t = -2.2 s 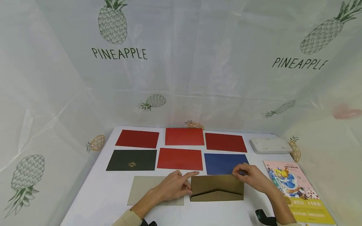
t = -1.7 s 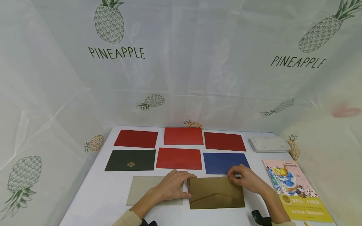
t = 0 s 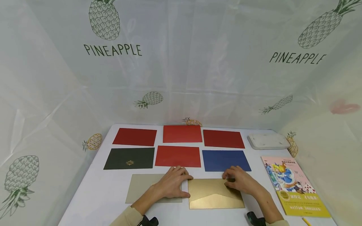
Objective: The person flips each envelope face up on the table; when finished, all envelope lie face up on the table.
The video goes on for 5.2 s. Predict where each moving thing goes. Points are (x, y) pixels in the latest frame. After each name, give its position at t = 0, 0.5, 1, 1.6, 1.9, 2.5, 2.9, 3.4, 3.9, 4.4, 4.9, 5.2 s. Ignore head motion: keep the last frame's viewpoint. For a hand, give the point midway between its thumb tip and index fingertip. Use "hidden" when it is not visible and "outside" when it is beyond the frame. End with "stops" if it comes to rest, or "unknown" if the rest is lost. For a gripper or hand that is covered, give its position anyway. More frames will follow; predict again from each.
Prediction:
blue envelope: (226, 161) (226, 161) (226, 161) (226, 161) (226, 161) (225, 161) (226, 161) (225, 162) (225, 163) (226, 160) (227, 156) (228, 153)
left hand: (193, 191) (192, 191) (192, 191) (197, 181) (204, 166) (210, 159) (210, 161) (212, 163) (211, 161) (207, 157) (206, 154) (206, 153)
right hand: (226, 185) (227, 185) (226, 185) (232, 177) (245, 169) (246, 171) (246, 171) (246, 170) (246, 172) (251, 170) (256, 161) (257, 157)

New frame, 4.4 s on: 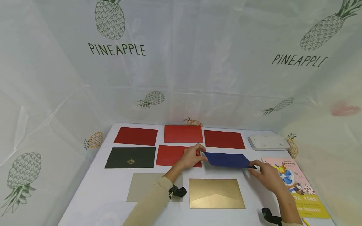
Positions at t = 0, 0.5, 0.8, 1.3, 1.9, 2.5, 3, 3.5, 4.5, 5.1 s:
left hand: (208, 157) (207, 155) (207, 153) (208, 155) (209, 154) (211, 159) (210, 162) (209, 163) (209, 148) (209, 146)
right hand: (252, 171) (257, 162) (258, 158) (255, 155) (251, 155) (247, 155) (244, 156) (243, 158) (239, 144) (240, 147)

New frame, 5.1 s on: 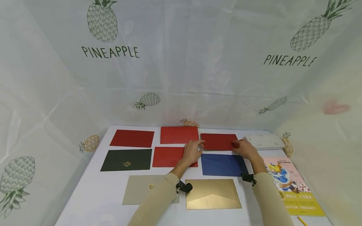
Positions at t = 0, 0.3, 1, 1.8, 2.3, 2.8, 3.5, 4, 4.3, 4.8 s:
left hand: (205, 147) (207, 148) (208, 147) (204, 145) (206, 146) (205, 146) (203, 146) (203, 147) (203, 147) (183, 137)
right hand: (236, 147) (236, 148) (238, 150) (245, 143) (244, 140) (242, 142) (239, 144) (238, 146) (238, 146) (212, 137)

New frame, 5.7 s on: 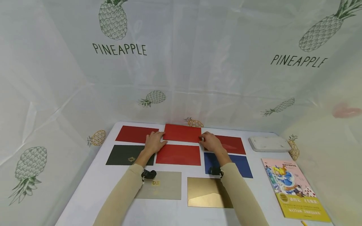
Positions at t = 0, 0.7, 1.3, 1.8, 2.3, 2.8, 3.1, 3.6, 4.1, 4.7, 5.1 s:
right hand: (200, 141) (200, 141) (201, 139) (204, 136) (203, 131) (200, 133) (199, 134) (199, 135) (199, 137) (199, 140) (199, 140)

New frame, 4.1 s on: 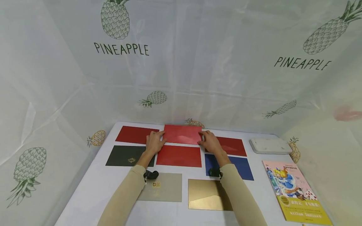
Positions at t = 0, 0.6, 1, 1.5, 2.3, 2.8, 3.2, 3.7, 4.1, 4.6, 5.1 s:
left hand: (166, 136) (166, 138) (166, 138) (166, 137) (140, 134) (119, 138) (117, 139) (111, 139) stops
right hand: (200, 138) (199, 141) (200, 141) (199, 141) (167, 138) (154, 144) (154, 144) (154, 144) (154, 145) (155, 140) (159, 135)

